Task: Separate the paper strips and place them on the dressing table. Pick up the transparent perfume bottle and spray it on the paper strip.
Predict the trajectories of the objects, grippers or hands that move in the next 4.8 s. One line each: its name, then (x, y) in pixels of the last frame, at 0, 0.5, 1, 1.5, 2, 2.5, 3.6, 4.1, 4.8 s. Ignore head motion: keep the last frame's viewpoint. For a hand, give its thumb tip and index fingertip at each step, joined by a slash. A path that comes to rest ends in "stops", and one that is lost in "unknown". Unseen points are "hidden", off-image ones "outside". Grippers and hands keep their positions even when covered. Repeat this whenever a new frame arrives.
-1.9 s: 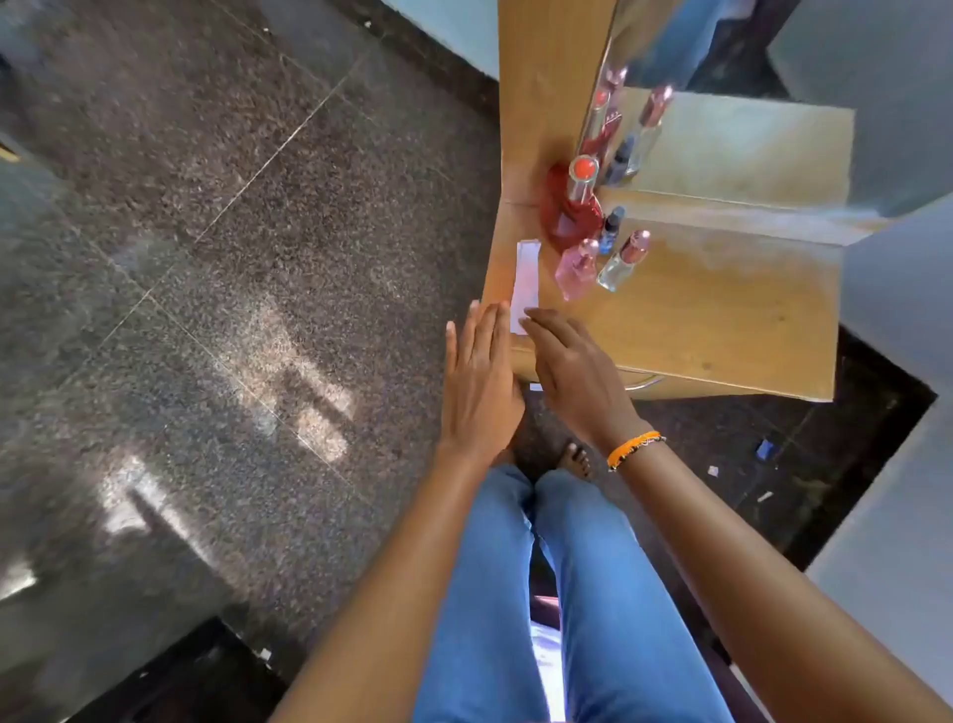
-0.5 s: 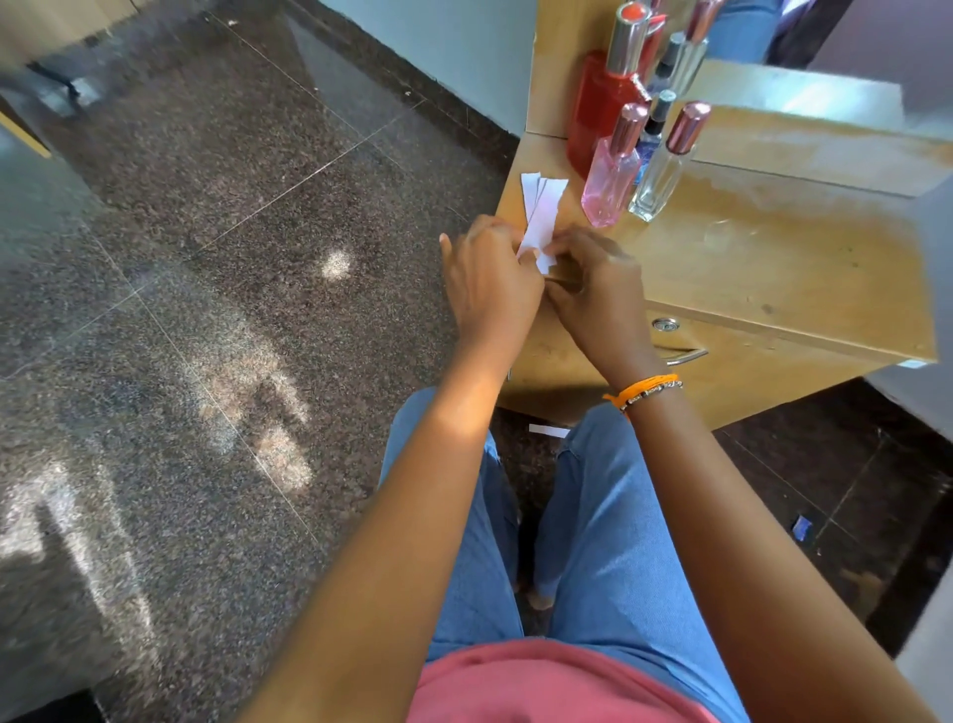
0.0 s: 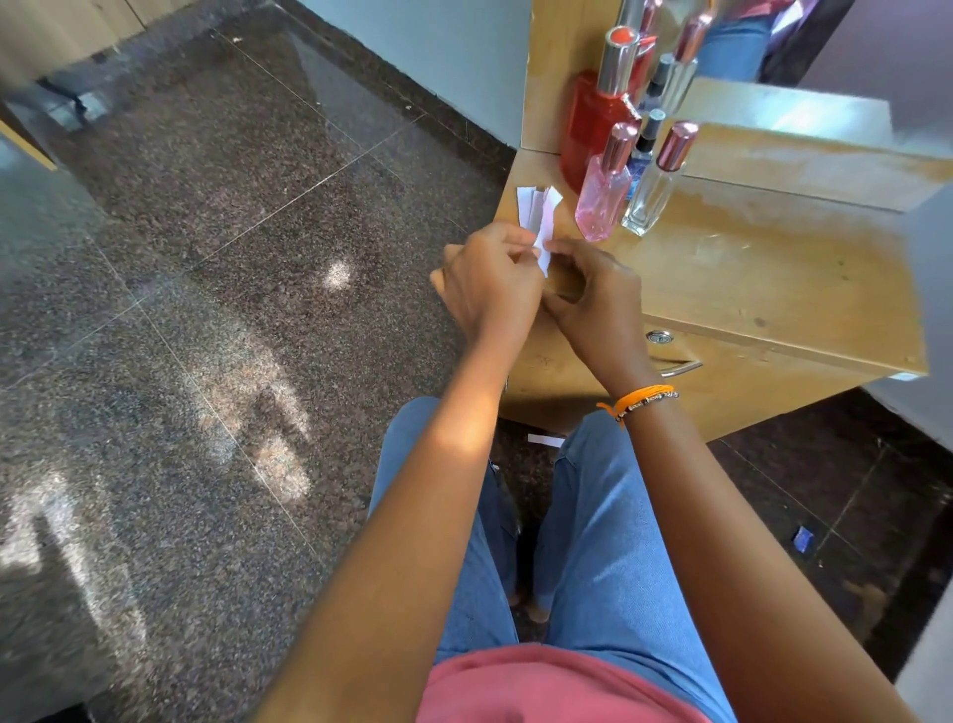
white paper strip: hidden (540, 205) (553, 206) (560, 238) (683, 270) (681, 268) (698, 283) stops
transparent perfume bottle: (651, 198) (651, 198) (651, 198) (651, 198) (651, 198) (651, 198) (664, 267) (676, 282) (746, 266)
rose-gold perfume cap: (676, 146) (676, 146) (676, 146) (676, 146) (676, 146) (676, 146) (722, 247) (817, 270) hidden
left hand: (529, 245)/(529, 230) (531, 237)/(535, 239) (526, 237)/(530, 246) (516, 246)/(519, 228) (614, 257)/(620, 261) (635, 254)/(639, 255) (697, 272)/(690, 236) (705, 265)/(699, 242) (720, 217)/(709, 201)
right hand: (535, 296)/(547, 247) (540, 237)/(550, 232) (542, 236)/(551, 233) (569, 266)/(577, 265) (679, 292)/(706, 278) (675, 246)/(713, 234) (763, 174)/(776, 174) (802, 295)/(811, 228) (730, 275)/(791, 217)

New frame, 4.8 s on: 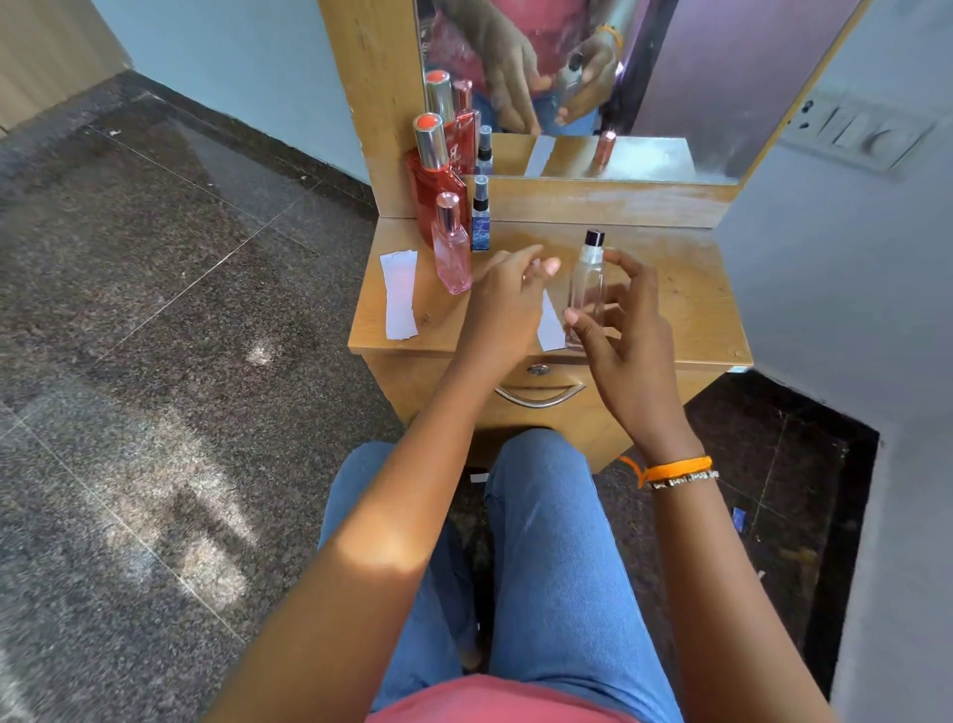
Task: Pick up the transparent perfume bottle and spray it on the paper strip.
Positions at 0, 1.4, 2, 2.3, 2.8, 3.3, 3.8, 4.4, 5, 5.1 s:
white paper strip: (549, 318) (533, 348) (544, 351) (551, 355) (549, 343) (559, 322) (557, 305) stops
transparent perfume bottle: (585, 297) (587, 324) (576, 327) (578, 328) (610, 308) (658, 312) (653, 297) (590, 326) (587, 329) (579, 336)
rose-gold perfume cap: hidden hidden (629, 303) (629, 303) (629, 303) (629, 303) (629, 303) (539, 278) (583, 287) (584, 273)
left hand: (550, 260)/(544, 245) (529, 315)/(527, 299) (541, 325)/(532, 286) (544, 334)/(535, 296) (541, 325)/(532, 289) (551, 298)/(541, 255) (557, 314)/(547, 275) (532, 252)/(554, 262) (537, 305)/(556, 313) (558, 355)/(575, 340)
right hand: (567, 310)/(602, 253) (562, 353)/(567, 269) (558, 352)/(555, 282) (565, 351)/(558, 283) (591, 335)/(600, 263) (610, 318)/(664, 276) (618, 304)/(660, 264) (536, 348)/(605, 264) (543, 327)/(583, 260) (578, 291)/(589, 249)

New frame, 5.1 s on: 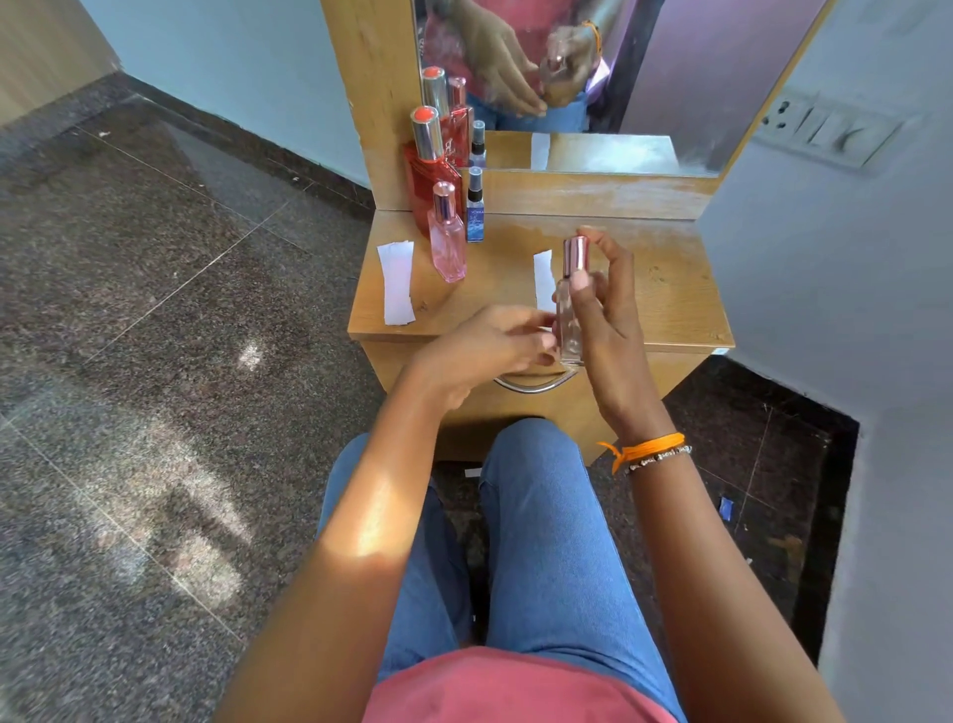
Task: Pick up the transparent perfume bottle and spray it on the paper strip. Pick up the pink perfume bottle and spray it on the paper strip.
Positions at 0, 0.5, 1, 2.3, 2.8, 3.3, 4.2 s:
white paper strip: hidden hidden hidden hidden (376, 270) (386, 283) (594, 295)
transparent perfume bottle: (570, 318) (562, 300) (566, 248) (549, 240) stops
rose-gold perfume cap: (575, 255) (588, 247) (586, 199) (559, 197) stops
left hand: (551, 336)/(567, 323) (554, 322)/(556, 289) (531, 299)/(529, 264) (385, 301)/(392, 284) (375, 310)/(396, 285) (379, 306)/(384, 283) (523, 314)/(536, 299)
right hand: (569, 274)/(579, 235) (570, 250)/(605, 224) (560, 261)/(572, 223) (410, 291)/(410, 270) (412, 297)/(400, 275) (410, 277)/(408, 283) (578, 299)/(613, 277)

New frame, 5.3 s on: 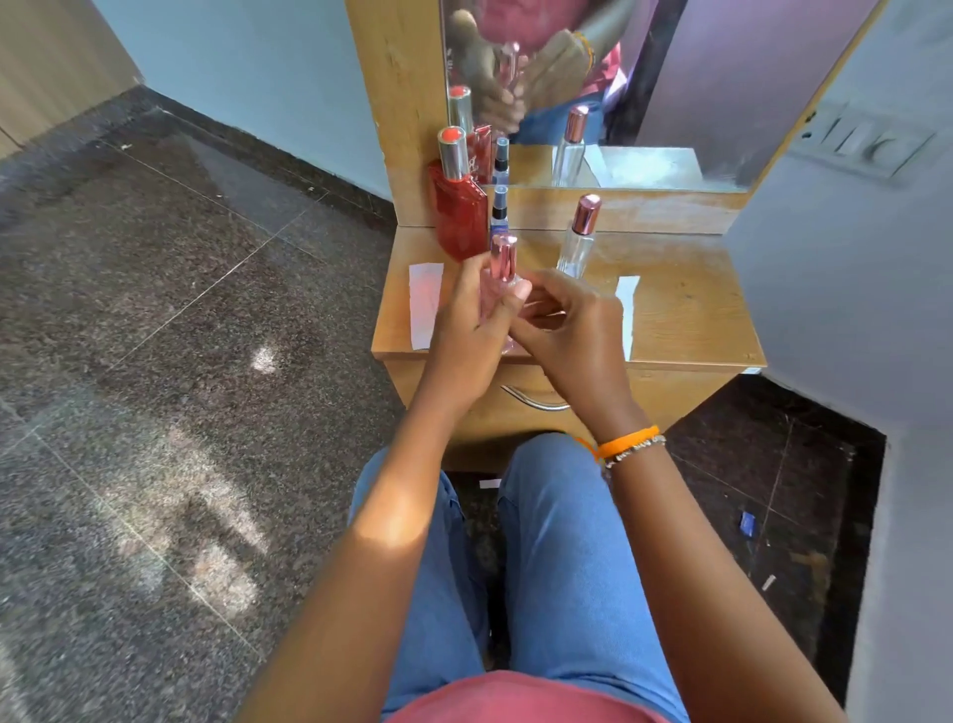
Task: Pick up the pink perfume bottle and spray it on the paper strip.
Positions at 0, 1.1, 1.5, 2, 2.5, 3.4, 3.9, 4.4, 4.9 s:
white paper strip: (625, 313) (625, 313) (625, 313) (624, 332) (622, 353) (608, 365) (598, 371) (605, 378) (617, 347)
pink perfume bottle: (500, 303) (596, 334) (650, 312) (703, 316) (712, 332) (637, 341) (627, 344) (635, 345) (659, 345)
metallic pink perfume cap: (503, 255) (694, 312) hidden hidden hidden (699, 313) (699, 313) (699, 313) hidden
left hand: (524, 281)/(514, 259) (632, 333)/(608, 299) (671, 297)/(672, 270) (630, 287)/(622, 271) (628, 298)/(629, 295) (611, 331)/(613, 290) (607, 335)/(606, 293) (612, 343)/(613, 306) (598, 325)/(607, 284)
right hand: (503, 309)/(506, 277) (687, 320)/(699, 274) (621, 336)/(666, 263) (671, 331)/(722, 269) (704, 332)/(701, 280) (617, 357)/(619, 283) (620, 356)/(611, 287) (618, 354)/(614, 291) (634, 352)/(643, 288)

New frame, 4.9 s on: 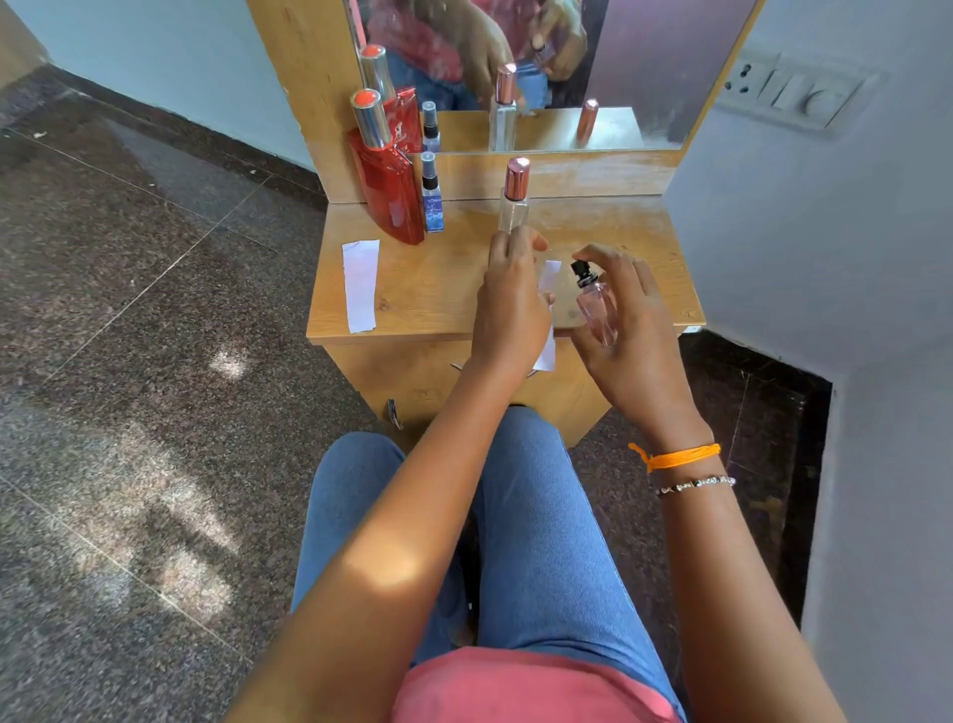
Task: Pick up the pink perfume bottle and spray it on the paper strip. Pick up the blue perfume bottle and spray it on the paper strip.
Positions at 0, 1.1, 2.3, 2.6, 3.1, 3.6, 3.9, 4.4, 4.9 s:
white paper strip: (548, 315) (551, 280) (537, 282) stops
pink perfume bottle: (597, 310) (604, 305) (549, 298) (548, 303) (561, 292) (558, 220) (549, 220) stops
metallic pink perfume cap: hidden hidden (603, 228) (585, 252) (583, 239) (570, 170) (562, 176) stops
left hand: (539, 294)/(545, 251) (547, 301)/(547, 275) (550, 300)/(553, 267) (552, 306)/(557, 273) (568, 297)/(558, 264) (522, 300)/(523, 271) (515, 299)/(521, 273) (354, 309)/(342, 279) (361, 310)/(341, 280)
right hand: (573, 319)/(577, 252) (583, 319)/(583, 251) (602, 232)/(602, 200) (567, 258)/(584, 236) (561, 295)/(558, 258) (566, 226)/(561, 186) (563, 229)/(572, 181) (396, 290)/(375, 267) (371, 292)/(356, 241)

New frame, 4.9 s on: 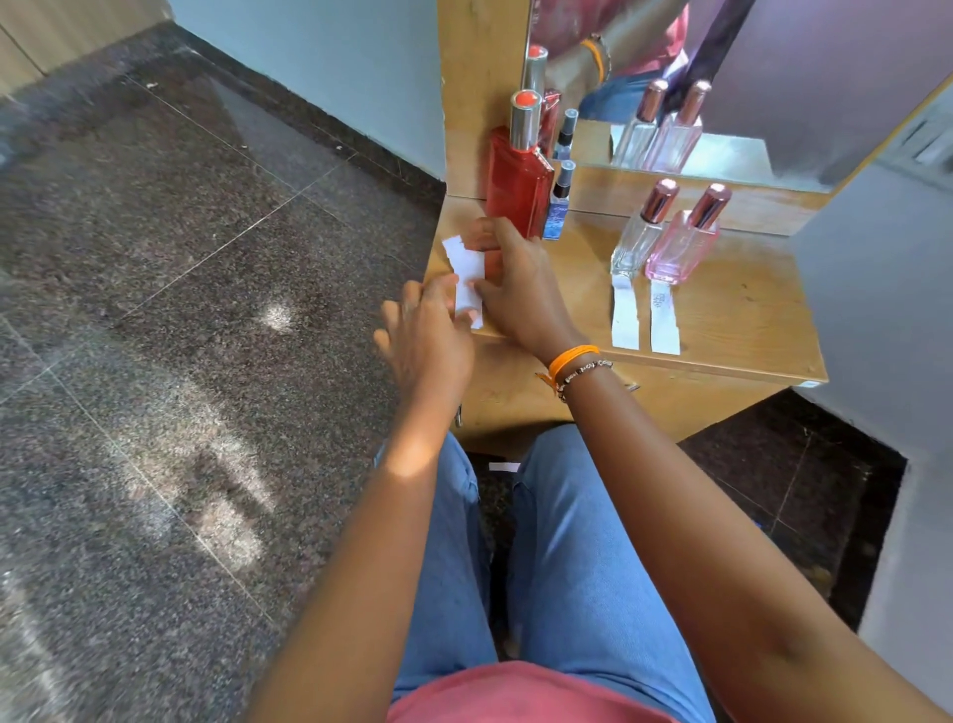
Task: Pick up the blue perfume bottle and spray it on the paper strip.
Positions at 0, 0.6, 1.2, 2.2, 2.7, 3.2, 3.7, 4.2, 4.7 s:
stack of white paper strips: (471, 286) (470, 294) (480, 265) stops
white paper strip: (463, 264) (470, 274) (546, 293) (549, 316) (549, 316) (549, 316) (549, 316) (549, 316) (546, 295)
small blue perfume bottle: (557, 213) (557, 213) (557, 213) (566, 268) (575, 289) (530, 328) (527, 309) (572, 285) (600, 296)
small clear plastic cap: (566, 171) (566, 171) (566, 171) (596, 224) (606, 272) (601, 201) (586, 222) (574, 238) (564, 251)
left hand: (469, 307)/(454, 274) (469, 304)/(458, 279) (522, 313)/(528, 282) (545, 259)/(556, 220) (586, 280)/(596, 294) (539, 287)/(565, 308) (531, 286)/(549, 264) (565, 269)/(577, 251) (546, 286)/(530, 260)
right hand: (478, 289)/(473, 237) (471, 259)/(472, 246) (556, 274)/(559, 247) (573, 264)/(598, 213) (596, 259)/(602, 275) (594, 196)/(587, 210) (589, 252)/(574, 234) (568, 307)/(575, 272) (592, 312)/(601, 290)

